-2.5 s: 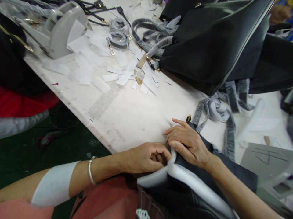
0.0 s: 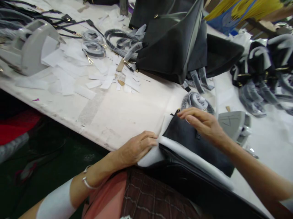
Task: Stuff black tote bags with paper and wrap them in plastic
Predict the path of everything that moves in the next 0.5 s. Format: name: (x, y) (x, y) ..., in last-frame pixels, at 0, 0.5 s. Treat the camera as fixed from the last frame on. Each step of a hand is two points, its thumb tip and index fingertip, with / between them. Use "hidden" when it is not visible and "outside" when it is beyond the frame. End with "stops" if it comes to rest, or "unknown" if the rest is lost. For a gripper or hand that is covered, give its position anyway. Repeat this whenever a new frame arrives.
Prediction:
folded black tote bag with wrapped handles: (195, 164) (200, 171)
white foam padding sheet: (188, 155) (192, 161)
left hand: (152, 147)/(159, 146) (147, 153)/(157, 157)

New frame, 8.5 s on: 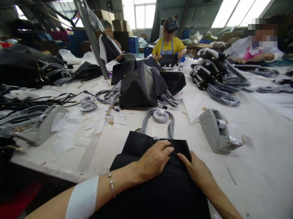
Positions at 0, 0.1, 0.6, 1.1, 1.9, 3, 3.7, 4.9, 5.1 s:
folded black tote bag with wrapped handles: (158, 179) (157, 178) (151, 157) (154, 145) (157, 149) (155, 153) (155, 163) stops
small brown hang tag: (248, 141) (248, 141) (248, 141) (249, 134) (250, 121) (188, 139) (193, 140) (172, 123) (173, 124)
left hand: (168, 156)/(175, 148) (180, 154)/(186, 148) (186, 138)/(181, 140) (179, 134)/(174, 138) (168, 132)/(166, 130) (169, 127)/(171, 130) (167, 123)/(168, 125) (169, 119)/(170, 121) (171, 120)/(171, 124)
right hand: (180, 154)/(184, 157) (181, 154)/(185, 157) (180, 153)/(183, 152) (248, 132)/(245, 136) (268, 115)/(266, 116) (172, 127)/(172, 127) (182, 134)/(179, 132) (173, 122)/(174, 123) (173, 122)/(174, 124)

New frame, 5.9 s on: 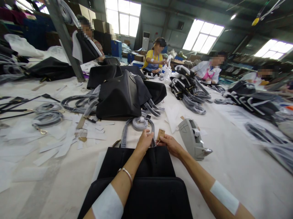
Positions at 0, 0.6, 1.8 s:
folded black tote bag with wrapped handles: (140, 186) (140, 187) (139, 194)
small brown hang tag: (161, 134) (159, 138) (169, 144)
left hand: (152, 132)/(151, 131) (157, 138)/(153, 136) (157, 132)/(156, 132)
right hand: (159, 136)/(158, 137) (161, 139)/(162, 142) (171, 193)/(175, 170)

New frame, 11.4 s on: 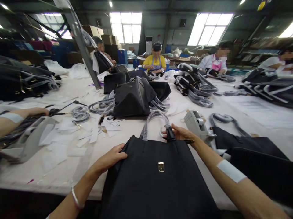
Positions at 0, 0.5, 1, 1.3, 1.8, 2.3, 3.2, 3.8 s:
black tote bag with gold clasp: (160, 181) (159, 176) (159, 179) (159, 180) (159, 164) (156, 160) (156, 175) (156, 171)
left hand: (128, 156)/(134, 148) (131, 143)/(133, 134) (150, 149)/(153, 141) (158, 150)/(154, 141) (164, 151)/(161, 141) (160, 148)/(159, 141) (155, 128)/(156, 130) (151, 114)/(155, 116)
right hand: (170, 123)/(165, 128) (164, 128)/(163, 121) (167, 136)/(165, 133) (163, 131)/(160, 130) unknown

